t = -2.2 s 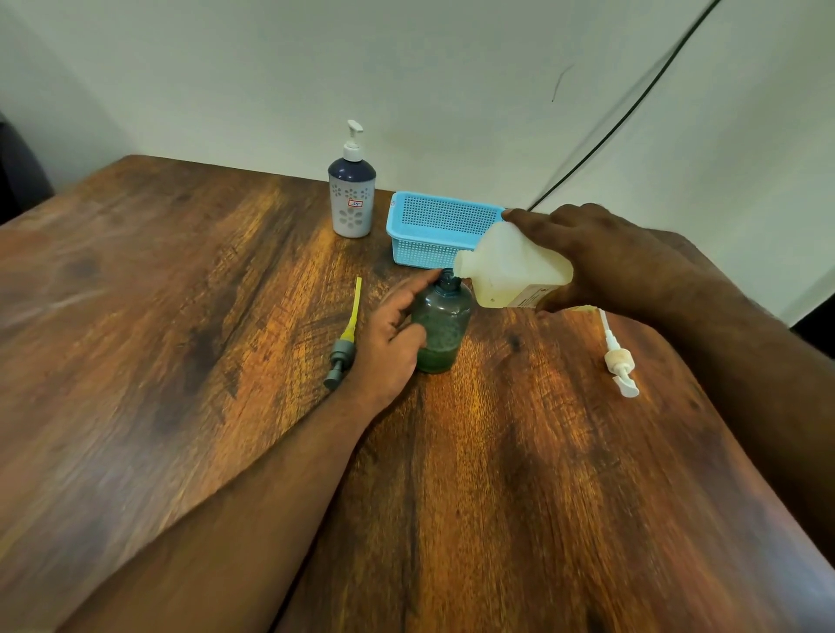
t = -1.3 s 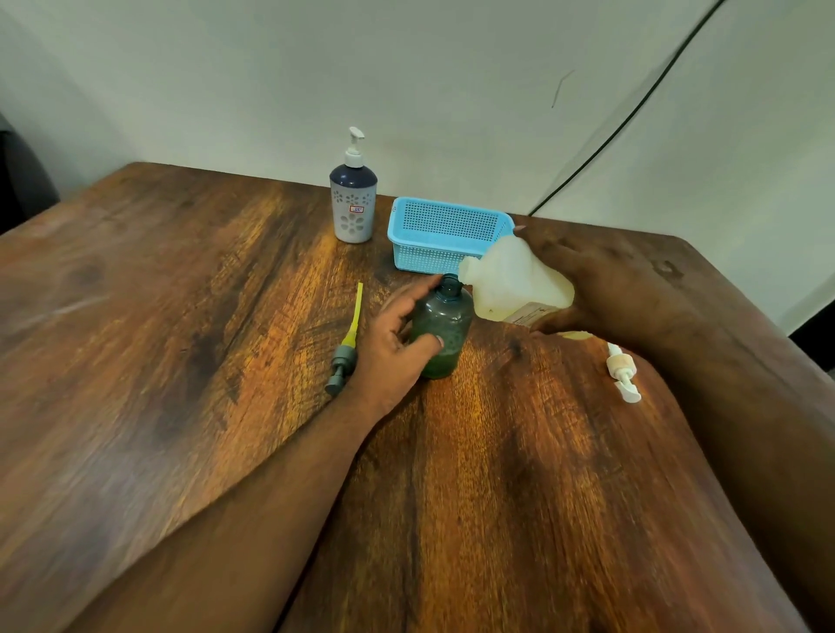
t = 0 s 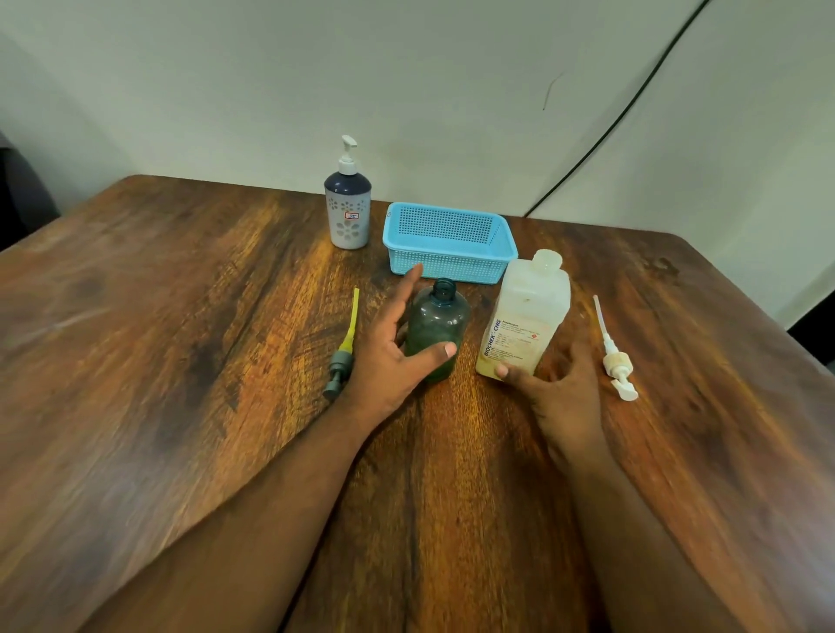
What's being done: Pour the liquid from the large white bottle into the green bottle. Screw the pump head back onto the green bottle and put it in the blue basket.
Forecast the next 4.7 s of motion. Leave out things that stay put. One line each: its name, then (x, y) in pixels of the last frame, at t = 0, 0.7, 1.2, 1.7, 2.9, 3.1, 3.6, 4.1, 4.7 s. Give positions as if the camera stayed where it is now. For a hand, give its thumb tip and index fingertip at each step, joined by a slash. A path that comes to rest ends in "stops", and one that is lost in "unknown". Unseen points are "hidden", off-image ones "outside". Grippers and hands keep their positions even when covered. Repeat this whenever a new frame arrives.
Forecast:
green bottle: (437, 330) (425, 344) (425, 344) (411, 329) (370, 318) (366, 319) (371, 323) (371, 319) (377, 318)
dark green pump head with yellow tube: (341, 360) (340, 364) (408, 302) (508, 239) (382, 257) (382, 255) (386, 264) stops
left hand: (455, 349)/(420, 265) (284, 299)/(286, 279) (346, 325)/(340, 288) (429, 351)/(402, 278) (389, 343)/(369, 282) (388, 344)/(367, 276) (391, 344)/(374, 284) stops
right hand: (492, 362)/(564, 317) (302, 392)/(326, 340) (388, 335)/(397, 280) (533, 208)/(506, 205) (370, 268)/(351, 229) (361, 269)/(369, 235) (356, 286)/(387, 255) (370, 285)/(399, 266) (384, 281)/(389, 222)

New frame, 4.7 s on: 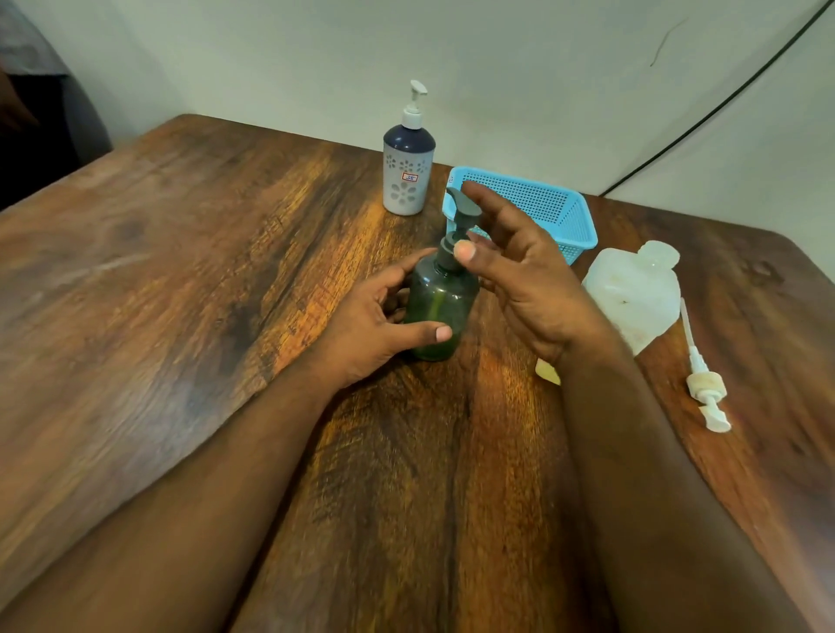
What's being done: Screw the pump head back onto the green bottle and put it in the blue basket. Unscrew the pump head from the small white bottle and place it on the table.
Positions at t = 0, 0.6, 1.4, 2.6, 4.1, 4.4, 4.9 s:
green bottle: (440, 305) (439, 304) (439, 306) (438, 312) (560, 204) (559, 202) (548, 205)
dark green pump head with yellow tube: (457, 235) (452, 245) (455, 239) (456, 247) (588, 154) (585, 152) (566, 159)
left hand: (443, 333)/(435, 254) (448, 331)/(431, 255) (443, 333)/(434, 256) (454, 342)/(437, 265) (474, 283)/(477, 245) (468, 272)/(477, 244) (417, 232)/(406, 217)
right hand: (449, 260)/(462, 189) (463, 257)/(502, 175) (442, 267)/(455, 228) (443, 270)/(454, 233) (558, 183)/(570, 166) (559, 181)/(578, 145) (486, 69)/(500, 32)

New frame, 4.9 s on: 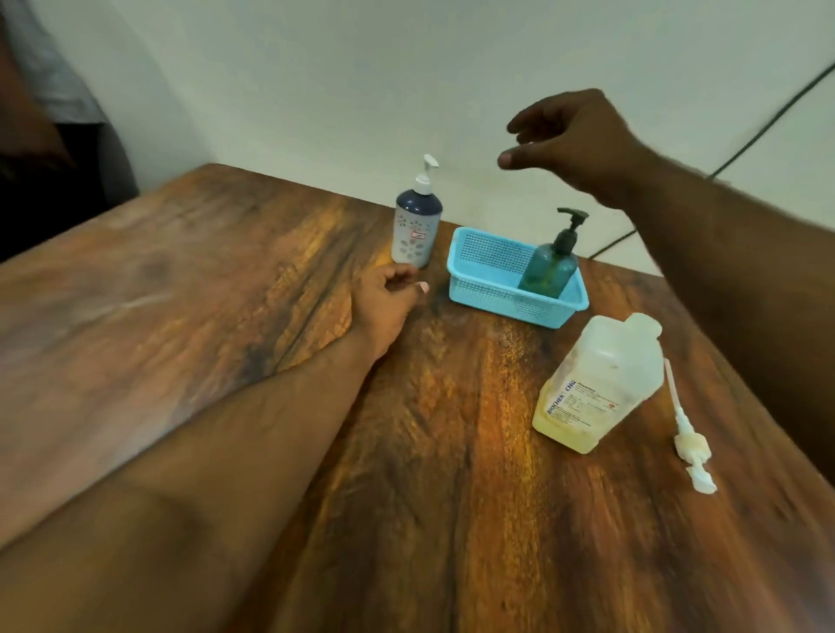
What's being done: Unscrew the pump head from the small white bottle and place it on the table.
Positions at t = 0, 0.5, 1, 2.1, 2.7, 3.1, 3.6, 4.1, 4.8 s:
small white bottle with navy top: (416, 228) (413, 230) (395, 236) (453, 369) (444, 362) stops
white pump head: (423, 181) (424, 180) (410, 176) (485, 310) (459, 307) (465, 308) (486, 273) (502, 268) (515, 391)
left hand: (425, 288)/(415, 274) (410, 305)/(370, 256) (400, 280)/(351, 218) (465, 417)/(451, 326) (452, 413)/(442, 323) (451, 408)/(447, 321) (444, 412)/(444, 333) (448, 411)/(446, 332) (443, 410)/(449, 338)
right hand: (496, 161)/(507, 131) (401, 202)/(412, 153) (396, 189)/(397, 170) (468, 326)/(477, 294) (463, 314)/(469, 287) (469, 315)/(470, 262) (485, 290)/(504, 230) (497, 276)/(520, 217) (518, 410)/(507, 386)

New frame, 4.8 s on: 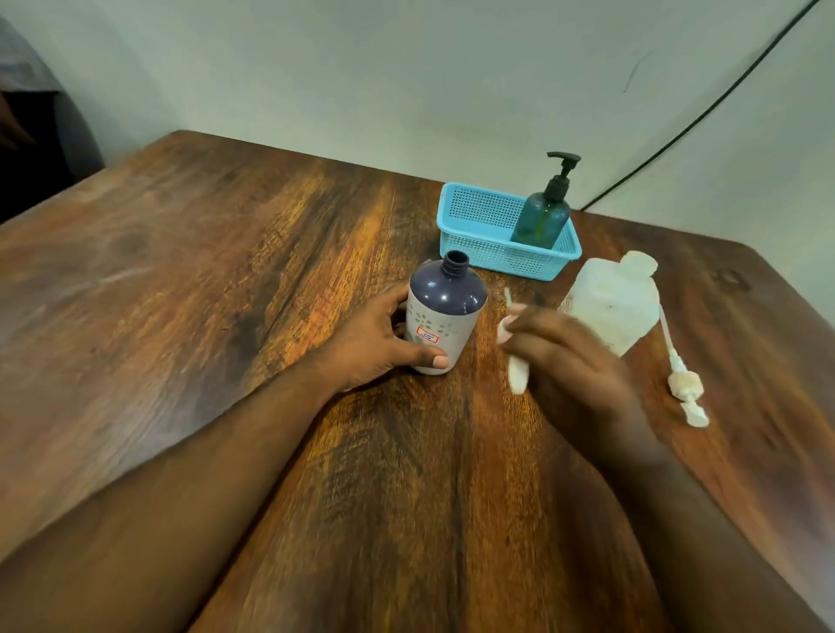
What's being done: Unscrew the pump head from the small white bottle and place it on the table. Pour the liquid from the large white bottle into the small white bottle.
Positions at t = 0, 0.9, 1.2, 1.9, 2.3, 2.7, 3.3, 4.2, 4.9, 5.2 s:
large translucent white bottle: (611, 305) (611, 305) (611, 305) (616, 327) (621, 338) (589, 296) (554, 263) (548, 255) stops
small white bottle with navy top: (442, 316) (442, 316) (454, 318) (458, 314) stops
white pump head: (510, 335) (493, 378) stops
left hand: (439, 364)/(441, 292) (448, 366)/(428, 261) (458, 365)/(441, 269) (470, 362)/(455, 288) (461, 359)/(455, 286) (462, 360)/(444, 255) (458, 357)/(449, 255) (458, 356)/(451, 254) (461, 359)/(451, 255) (460, 324)/(450, 255)
right hand: (514, 354)/(503, 330) (537, 401)/(505, 372) (609, 370)/(638, 358) (559, 347)/(593, 306) (574, 360)/(617, 304) (542, 333)/(609, 256) (549, 310)/(576, 219) (554, 297)/(571, 209) stops

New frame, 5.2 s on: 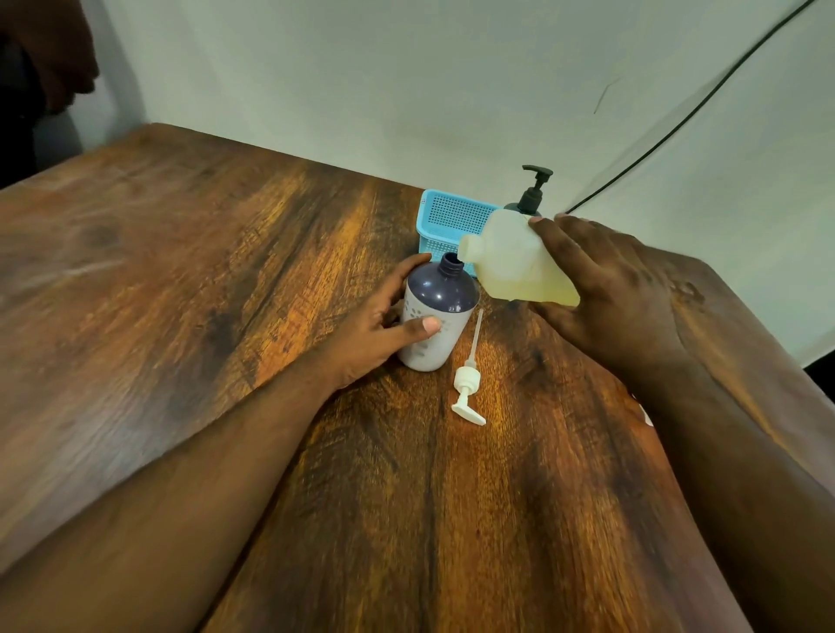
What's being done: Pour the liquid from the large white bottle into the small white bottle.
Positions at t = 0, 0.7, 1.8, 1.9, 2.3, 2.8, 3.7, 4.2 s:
left hand: (437, 326)/(429, 260) (404, 287)/(426, 263) stops

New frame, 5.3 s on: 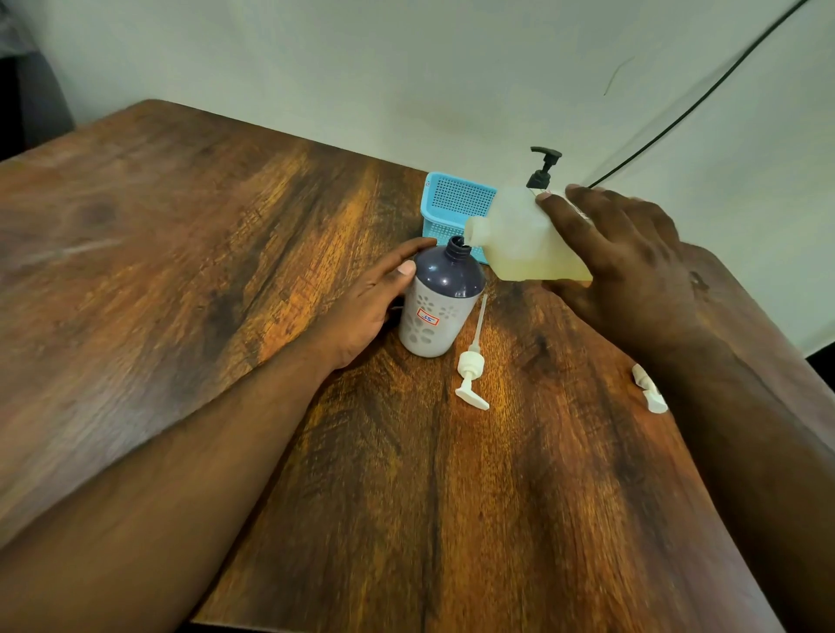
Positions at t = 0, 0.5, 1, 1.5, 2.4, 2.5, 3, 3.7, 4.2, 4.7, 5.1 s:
large translucent white bottle: (530, 236) (529, 236) (530, 236) (530, 235) (530, 235) (530, 235) (531, 235) (529, 234) (530, 235) (529, 239) (526, 253)
right hand: (542, 285)/(554, 193) (543, 285)/(554, 193) (545, 284)/(554, 191) (544, 285)/(552, 193) (544, 285)/(552, 193) (544, 286)/(553, 192) (543, 283)/(550, 192) (544, 283)/(552, 190) (543, 284)/(553, 191) (538, 282)/(558, 199) (530, 295)/(564, 223)

